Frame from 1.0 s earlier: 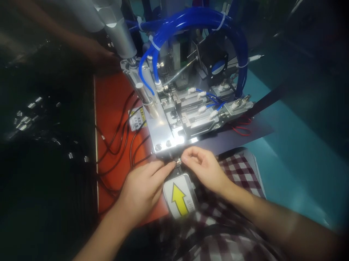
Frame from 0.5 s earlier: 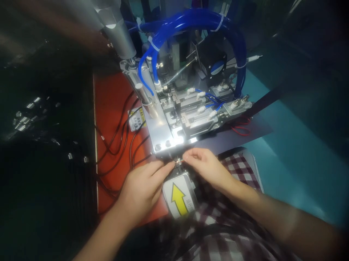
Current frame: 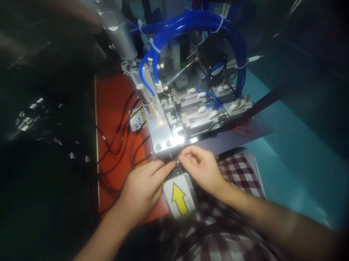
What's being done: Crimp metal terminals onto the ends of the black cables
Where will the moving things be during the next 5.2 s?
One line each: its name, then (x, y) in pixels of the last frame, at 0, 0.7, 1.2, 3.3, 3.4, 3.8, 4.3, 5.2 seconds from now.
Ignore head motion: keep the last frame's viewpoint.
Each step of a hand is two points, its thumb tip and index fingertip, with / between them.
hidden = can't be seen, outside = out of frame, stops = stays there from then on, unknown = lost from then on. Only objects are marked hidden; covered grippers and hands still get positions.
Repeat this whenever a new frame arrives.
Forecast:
black cable with metal terminal: (176, 162) (176, 162) (176, 161) hidden hidden (164, 168) (168, 167) (169, 166)
left hand: (162, 174)/(173, 166) (163, 173)/(173, 166) (160, 170)/(172, 164) (149, 164)/(153, 155) (143, 179)/(159, 170) (141, 181)/(159, 171) (142, 180)/(160, 170) (144, 180)/(162, 168)

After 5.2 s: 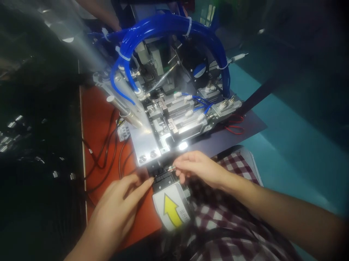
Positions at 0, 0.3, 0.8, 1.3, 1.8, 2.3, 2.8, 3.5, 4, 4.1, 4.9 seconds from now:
black cable with metal terminal: (159, 176) (159, 175) (156, 177) (156, 178) (148, 184) (147, 184) (145, 186) (140, 185) (138, 170) stops
left hand: (133, 195)/(152, 180) (129, 194)/(151, 181) (131, 198)/(146, 184) (130, 196)/(149, 184) (120, 201)/(141, 189) (109, 202)/(139, 187) (110, 202)/(138, 187) (104, 199)/(135, 184) (115, 181)/(135, 171) (119, 181)/(136, 170) (122, 177)/(137, 167)
right hand: (174, 165)/(177, 173) (173, 168)/(176, 173) (175, 167)/(177, 174) (175, 167)/(176, 173) (175, 168)/(176, 174) (172, 166)/(178, 175) (184, 178)/(171, 174) (211, 215)/(204, 210) (203, 239)/(199, 240) (199, 247)/(193, 245) outside

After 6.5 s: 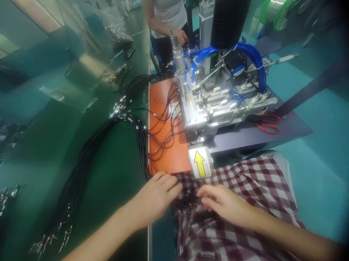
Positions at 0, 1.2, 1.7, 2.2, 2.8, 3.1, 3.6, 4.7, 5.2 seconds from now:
black cable with metal terminal: hidden (162, 189) (165, 181) (220, 177) (215, 172) (213, 169) (208, 162) (207, 155) (202, 141)
left hand: (169, 192)/(177, 193) (142, 166)/(151, 166) (143, 162)/(148, 161) (218, 182)/(227, 184) (215, 176)/(215, 181) (214, 174)/(211, 178) (209, 166)/(207, 169) (206, 153)/(204, 159) (202, 140)/(200, 147)
right hand: (205, 200)/(199, 202) (197, 191)/(188, 189) (197, 212)/(191, 193) (221, 181)/(217, 175) (224, 170)/(222, 171) (219, 166)/(219, 170) (221, 166)/(214, 158) (213, 157)/(214, 163) (207, 142)/(207, 147)

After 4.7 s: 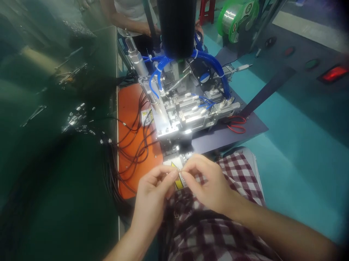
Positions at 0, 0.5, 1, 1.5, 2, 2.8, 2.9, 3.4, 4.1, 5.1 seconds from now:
black cable with metal terminal: (179, 171) (173, 155) (173, 155) (178, 165) (180, 168) (176, 164) (175, 164) (175, 163) (174, 162) (175, 154)
left hand: (177, 169)/(177, 176) (174, 154)/(172, 162) (170, 154)/(169, 163) (179, 167)/(176, 170) (183, 169)/(176, 174) (176, 161)/(171, 170) (174, 161)/(171, 170) (174, 160)/(171, 169) (172, 160)/(170, 168) (176, 155)/(174, 158)
right hand: (185, 173)/(186, 181) (179, 156)/(179, 161) (178, 153)/(178, 155) (176, 162)/(182, 166) (178, 163)/(180, 167) (178, 160)/(179, 165) (176, 161)/(179, 165) (176, 162)/(178, 164) (176, 161)/(177, 165) (177, 152)/(179, 158)

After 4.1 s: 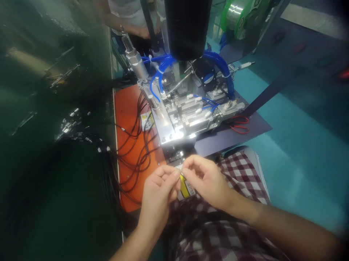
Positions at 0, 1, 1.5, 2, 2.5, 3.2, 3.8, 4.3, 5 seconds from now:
black cable with metal terminal: (181, 172) (182, 163) (180, 154) (178, 154) (181, 153) (182, 155) (178, 155) (180, 153) (180, 152)
left hand: (179, 170)/(177, 179) (183, 164)/(181, 167) (181, 154)/(179, 160) (178, 153)/(177, 161) (182, 154)/(181, 160) (182, 156)/(180, 160) (178, 155)/(177, 159) (179, 152)/(178, 155) (179, 155)/(177, 153)
right hand: (183, 171)/(185, 175) (184, 161)/(187, 167) (182, 155)/(182, 157) (180, 153)/(181, 158) (182, 154)/(185, 159) (183, 154)/(184, 159) (180, 155)/(181, 158) (181, 153)/(183, 157) (183, 149)/(185, 153)

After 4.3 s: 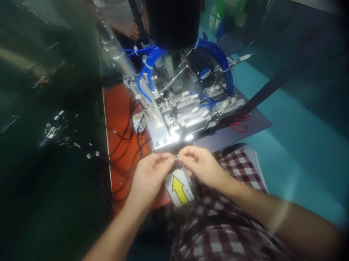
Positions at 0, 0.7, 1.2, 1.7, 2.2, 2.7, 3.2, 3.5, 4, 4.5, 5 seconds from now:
left hand: (175, 158)/(174, 159) (175, 161)/(173, 158) (168, 167)/(177, 160) (166, 168)/(176, 159) (164, 167)/(175, 159) (165, 166)/(175, 159) stops
right hand: (177, 158)/(180, 163) (180, 153)/(182, 158) (179, 155)/(183, 161) (180, 154)/(184, 159) (180, 153)/(183, 158) (181, 154)/(182, 158) (182, 156)/(184, 160) stops

